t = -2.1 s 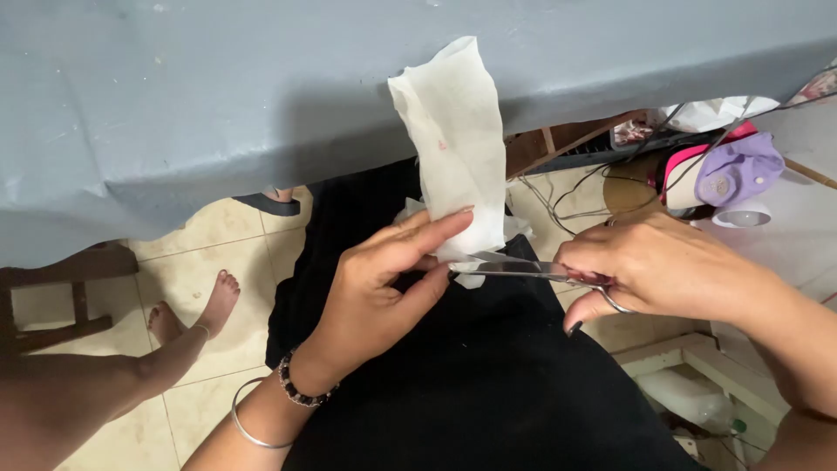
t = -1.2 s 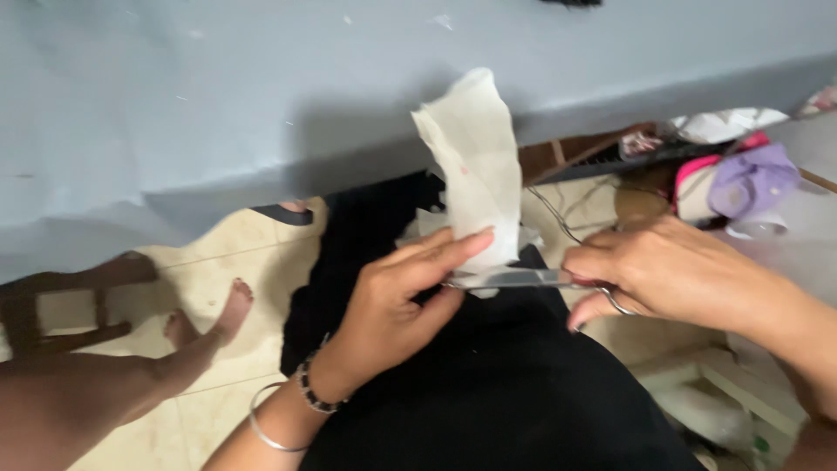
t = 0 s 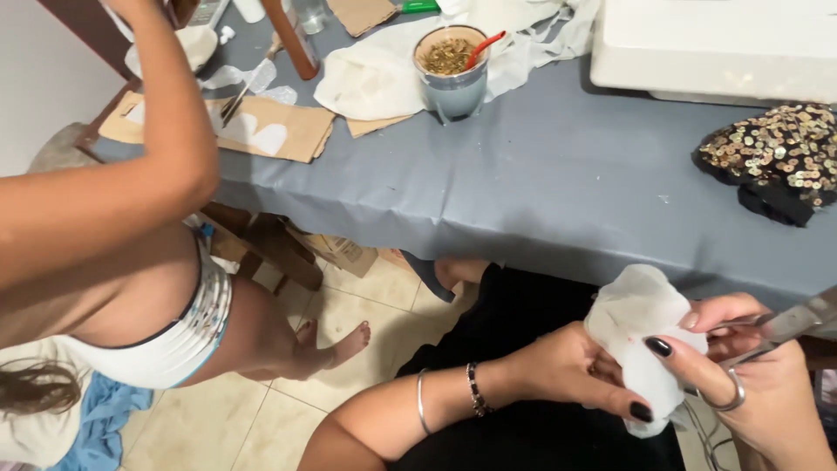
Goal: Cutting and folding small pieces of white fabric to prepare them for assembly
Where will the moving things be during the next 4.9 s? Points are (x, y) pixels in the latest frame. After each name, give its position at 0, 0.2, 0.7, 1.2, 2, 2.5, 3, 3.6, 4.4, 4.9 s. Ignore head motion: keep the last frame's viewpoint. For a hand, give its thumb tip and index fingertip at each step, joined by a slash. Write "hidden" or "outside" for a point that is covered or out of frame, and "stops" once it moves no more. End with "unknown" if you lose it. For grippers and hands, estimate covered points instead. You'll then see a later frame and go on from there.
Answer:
metal scissors: (782, 327) (775, 320) (735, 281) (742, 313) (770, 331) (771, 360) (720, 365) (656, 412) (636, 389) (668, 386)
folded white fabric piece: (641, 338) (637, 331) (596, 303) (575, 319) (572, 305) (574, 290) (584, 330) (565, 324) (586, 307) (609, 316)
left hand: (635, 412)/(658, 373) (660, 395)/(689, 331) (638, 333)/(658, 320) (598, 330)/(608, 321) (612, 335)/(600, 299) (596, 298)/(579, 272) (589, 315)/(583, 317) (598, 358)/(587, 343) (619, 334)/(599, 308) (643, 342)/(628, 329)
right hand: (668, 347)/(695, 332) (665, 342)/(684, 327) (634, 324)/(651, 316) (655, 334)/(684, 290) (654, 352)/(687, 351) (658, 357)/(687, 353) (675, 401)/(694, 402) (671, 470)/outside (618, 431)/(630, 430) (657, 428)/(660, 440)

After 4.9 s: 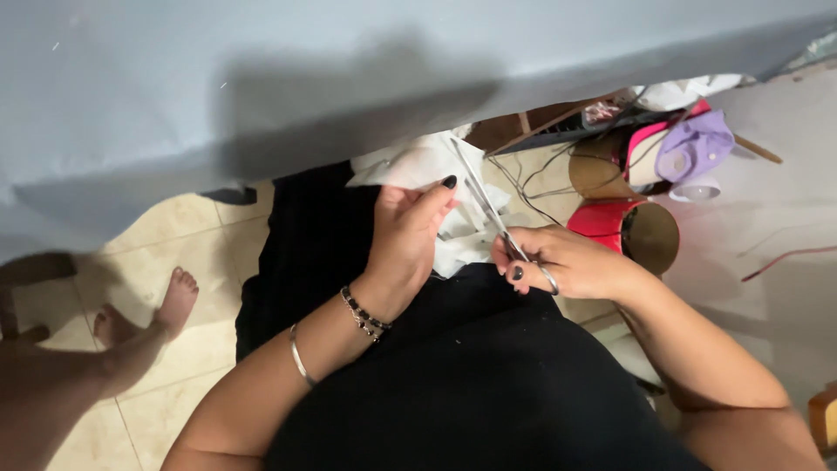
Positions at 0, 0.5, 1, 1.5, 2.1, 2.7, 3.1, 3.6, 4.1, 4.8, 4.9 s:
metal scissors: (497, 221) (497, 222) (496, 227) (504, 237) (517, 245) (544, 236) (530, 241) stops
folded white fabric piece: (416, 165) (436, 160) (428, 168) (437, 172) (447, 182) (454, 186) (447, 180) (447, 183) (444, 184) (443, 188) (441, 190)
left hand: (460, 180)/(440, 169) (492, 172)/(474, 158) (474, 191)/(463, 184) (490, 195)/(481, 182) (500, 221)/(484, 185) (502, 228)/(485, 182) (505, 216)/(484, 175) (517, 221)/(501, 182) (514, 222)/(499, 186) (516, 219)/(495, 163) (517, 225)/(501, 169)
right hand: (502, 275)/(506, 275) (494, 262)/(491, 271) (492, 273)/(492, 277) (501, 295)/(504, 287) (531, 325)/(512, 297) (552, 319)/(534, 280) (541, 332)/(531, 300) (532, 327)/(525, 300) (519, 320)/(520, 300) (510, 327)/(526, 303) (512, 328)/(526, 302)

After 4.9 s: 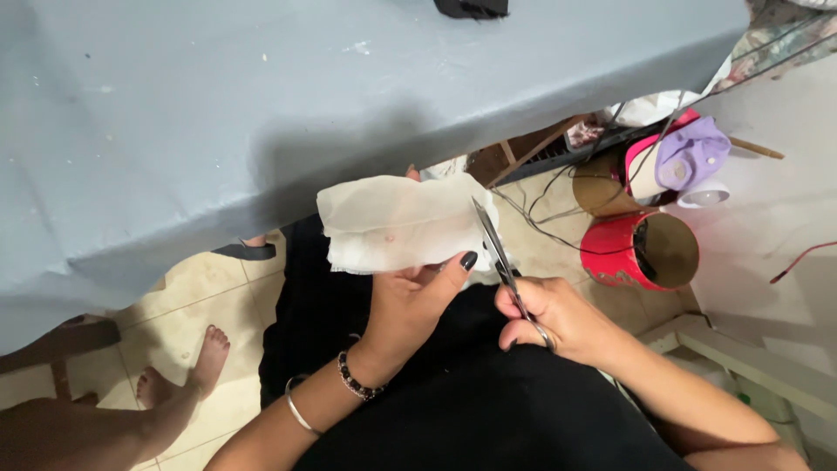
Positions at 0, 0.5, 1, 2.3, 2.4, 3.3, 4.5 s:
folded white fabric piece: (403, 224) (399, 218) (402, 230) (388, 218) (386, 216) (396, 222) (386, 220)
left hand: (471, 246)/(454, 200) (441, 231)/(412, 178) (449, 248)/(422, 197) (382, 215)/(386, 234) (385, 213)/(390, 229) (415, 226)/(416, 213) (403, 211)/(414, 231)
right hand: (499, 345)/(512, 320) (501, 348)/(515, 318) (498, 353)/(490, 305) (497, 341)/(507, 308) (497, 343)/(508, 308) (522, 364)/(493, 307) (516, 363)/(501, 307)

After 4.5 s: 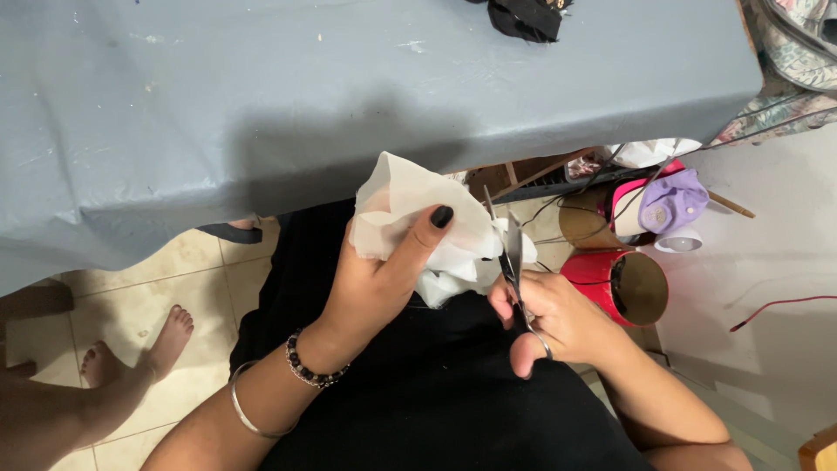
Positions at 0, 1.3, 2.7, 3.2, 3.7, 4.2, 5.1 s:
folded white fabric piece: (426, 215) (437, 216) (445, 219) (441, 219) (448, 223) stops
left hand: (446, 208)/(451, 229) (461, 235)/(448, 209) (450, 218)/(456, 235) (444, 214)/(451, 237) (451, 222)/(455, 228) (450, 221)/(443, 236) (450, 228)/(454, 228)
right hand: (519, 374)/(505, 318) (554, 364)/(525, 314) (521, 352)/(519, 309) (521, 350)/(525, 314) (538, 361)/(521, 317) (525, 354)/(525, 313) (535, 359)/(530, 318)

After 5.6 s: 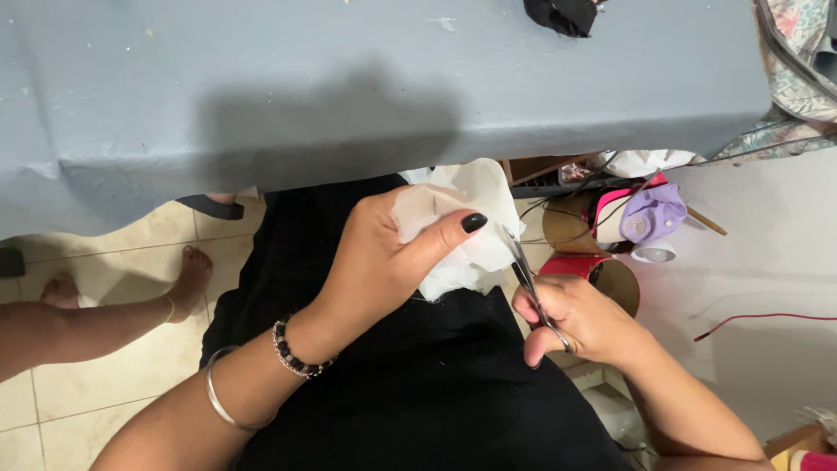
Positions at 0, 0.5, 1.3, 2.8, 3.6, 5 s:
folded white fabric piece: (463, 218) (466, 227) (464, 242) (460, 248) (457, 247) (450, 247)
left hand: (473, 222)/(474, 231) (475, 222)/(489, 234) (482, 218)/(452, 266) (449, 262)/(432, 277) (435, 264)/(439, 261) (444, 261)/(429, 272)
right hand: (528, 356)/(539, 320) (536, 354)/(557, 321) (564, 375)/(565, 328) (556, 375)/(561, 332) (553, 361)/(566, 324) (554, 359)/(568, 323)

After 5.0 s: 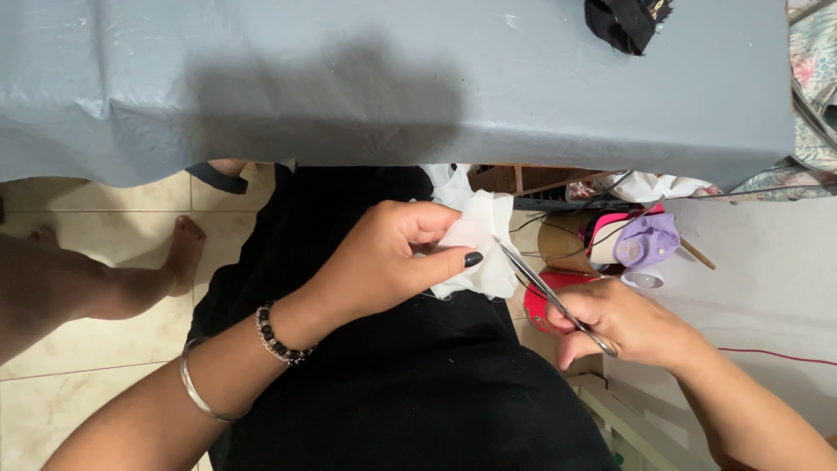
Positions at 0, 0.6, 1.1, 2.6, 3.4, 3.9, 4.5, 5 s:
metal scissors: (540, 285) (535, 278) (525, 277) hidden (581, 64) stops
folded white fabric piece: (481, 243) (486, 255) (465, 261) (406, 225) (403, 203) (396, 207) (406, 227) (406, 222)
left hand: (474, 257)/(457, 267) (474, 275)/(490, 264) (444, 275)/(404, 270) (404, 223)/(401, 201) (403, 215)/(392, 193) (384, 212)/(372, 195) (392, 225)/(378, 208) (385, 226)/(364, 203)
right hand: (559, 368)/(574, 334) (554, 351)/(561, 314) (550, 345)/(569, 309) unknown

